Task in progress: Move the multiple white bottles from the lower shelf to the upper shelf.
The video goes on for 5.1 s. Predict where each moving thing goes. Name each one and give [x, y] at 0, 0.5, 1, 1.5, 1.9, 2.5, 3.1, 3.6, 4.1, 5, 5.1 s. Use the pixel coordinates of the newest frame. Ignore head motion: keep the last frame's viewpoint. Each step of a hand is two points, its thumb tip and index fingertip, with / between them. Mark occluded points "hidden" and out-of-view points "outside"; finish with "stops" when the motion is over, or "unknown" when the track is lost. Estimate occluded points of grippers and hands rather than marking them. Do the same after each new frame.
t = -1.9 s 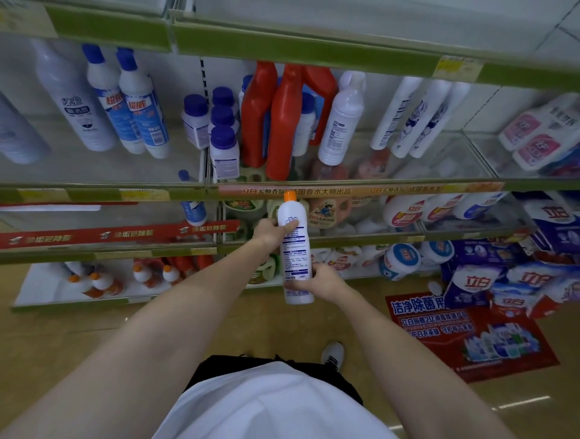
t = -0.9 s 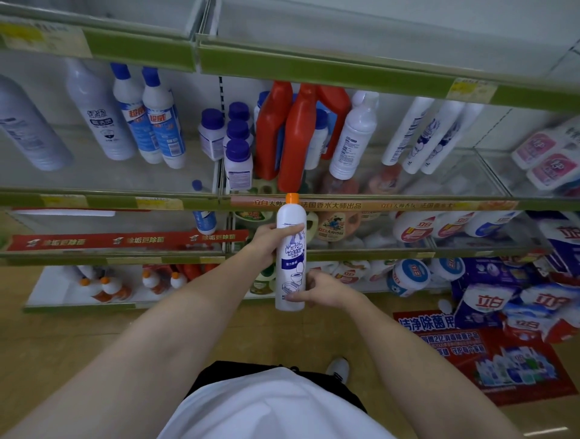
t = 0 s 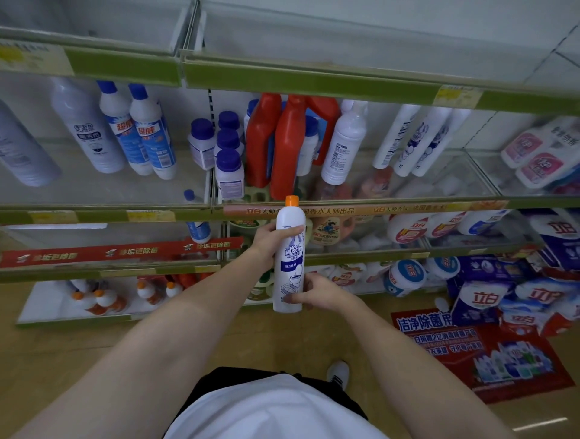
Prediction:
white bottle with orange cap: [289, 257] [309, 253] [368, 194] outside outside outside outside outside outside hidden hidden
left hand: [304, 231]/[293, 230] [322, 212]/[310, 222] [375, 144]/[361, 150] outside outside outside outside outside outside [462, 205]/[453, 209] [457, 206]/[455, 211]
right hand: [284, 299]/[291, 283] [298, 298]/[304, 274] [329, 251]/[331, 206] [303, 127]/[313, 83] [87, 6]/outside outside outside outside [207, 20]/[209, 13] [473, 225]/[473, 223] [472, 221]/[471, 220]

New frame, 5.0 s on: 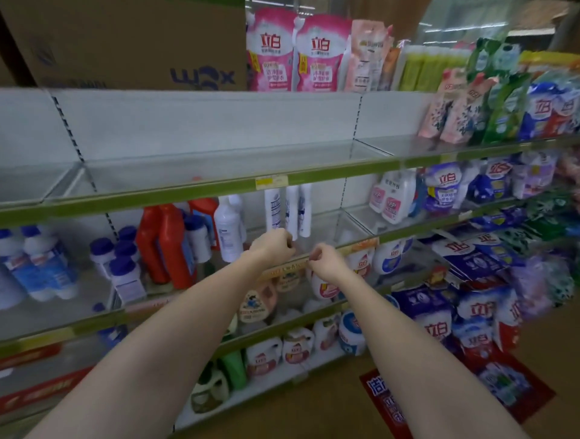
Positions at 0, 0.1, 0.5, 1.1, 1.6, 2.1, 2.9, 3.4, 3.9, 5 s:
white bottle with orange cap: [305, 208] [305, 208] [305, 208] [305, 208] [304, 207] [309, 208] [294, 222] [271, 283] [274, 347] [273, 371]
left hand: [293, 250]/[290, 254] [293, 252]/[293, 255] [286, 246]/[285, 249] [297, 237]/[298, 239] [298, 233]/[301, 234] [300, 235]/[297, 233] [270, 248]/[270, 246] [257, 289]/[259, 281] [268, 320]/[260, 316] [269, 324]/[257, 330]
right hand: [310, 262]/[311, 261] [312, 260]/[312, 259] [307, 253]/[308, 252] [312, 235]/[313, 236] [302, 228]/[307, 224] [306, 229]/[307, 225] [286, 251]/[289, 242] [274, 320]/[272, 305] [288, 385]/[277, 374] [281, 425]/[273, 386]

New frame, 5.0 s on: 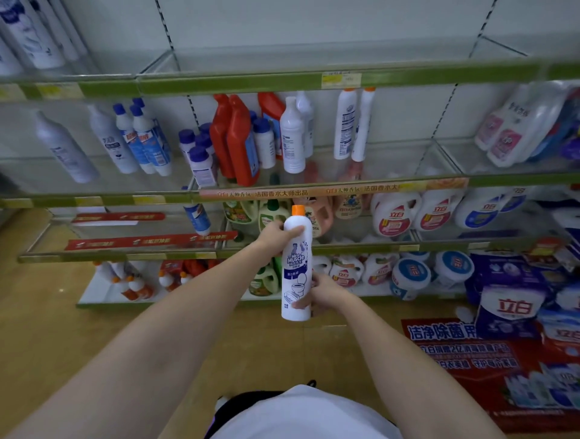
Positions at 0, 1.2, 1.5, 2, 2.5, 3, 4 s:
white bottle with orange cap: [296, 264] [303, 251] [299, 246] [285, 185] [195, 110] outside outside
left hand: [303, 227]/[294, 231] [316, 206]/[307, 214] [310, 202]/[302, 208] [295, 127]/[291, 133] [203, 38]/[195, 43] outside outside
right hand: [295, 308]/[298, 280] [296, 297]/[301, 279] [287, 284]/[306, 262] [272, 221]/[279, 201] [211, 157]/[194, 136] [73, 61]/[86, 48] [11, 42]/[29, 32]

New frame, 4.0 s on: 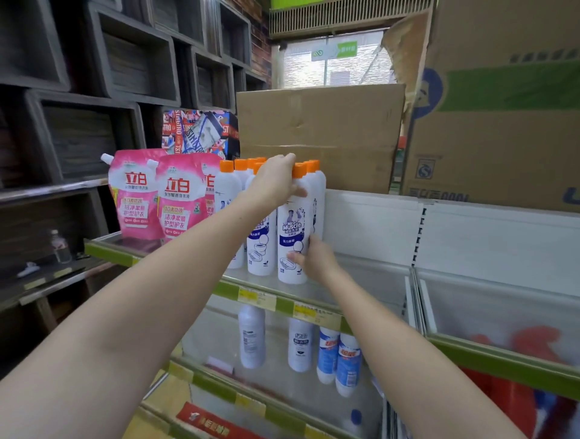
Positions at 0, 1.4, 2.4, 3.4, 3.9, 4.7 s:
left hand: [308, 190]/[292, 172] [578, 373]/[550, 383] outside outside outside outside
right hand: [288, 254]/[301, 243] [562, 434]/outside outside outside outside outside

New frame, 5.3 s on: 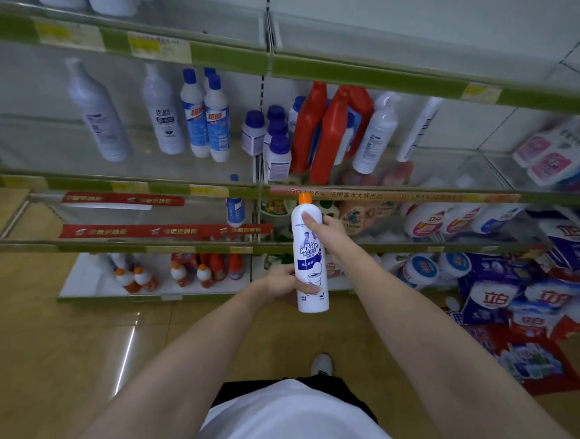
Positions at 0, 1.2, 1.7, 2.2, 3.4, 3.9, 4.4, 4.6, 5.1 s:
white bottle with orange cap: [309, 254] [163, 71] outside outside outside stops
left hand: [319, 292]/[315, 276] [205, 123]/[181, 94] outside outside outside [235, 7]/[234, 15] [335, 149]/[329, 151] [358, 184]/[353, 188] [416, 240]/[414, 243]
right hand: [303, 215]/[307, 222] [142, 12]/[156, 24] outside outside outside [273, 9]/[269, 10] [367, 156]/[367, 157] [386, 193]/[389, 194] [439, 246]/[441, 249]

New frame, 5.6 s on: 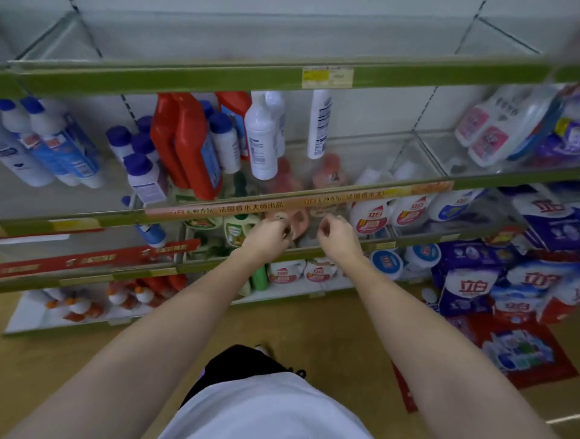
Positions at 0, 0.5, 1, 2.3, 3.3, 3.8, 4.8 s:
white bottle with orange cap: [319, 122] [319, 122] [319, 122] [305, 147] [139, 176] [35, 52] outside
left hand: [289, 234]/[289, 229] [299, 184]/[302, 183] [314, 153]/[308, 148] [306, 174]/[297, 158] [158, 198]/[151, 182] [41, 33]/outside outside
right hand: [320, 231]/[322, 231] [323, 183]/[326, 179] [336, 155]/[332, 142] [310, 179]/[304, 161] [171, 226]/[162, 189] [69, 140]/[70, 99] [0, 103]/[20, 59]

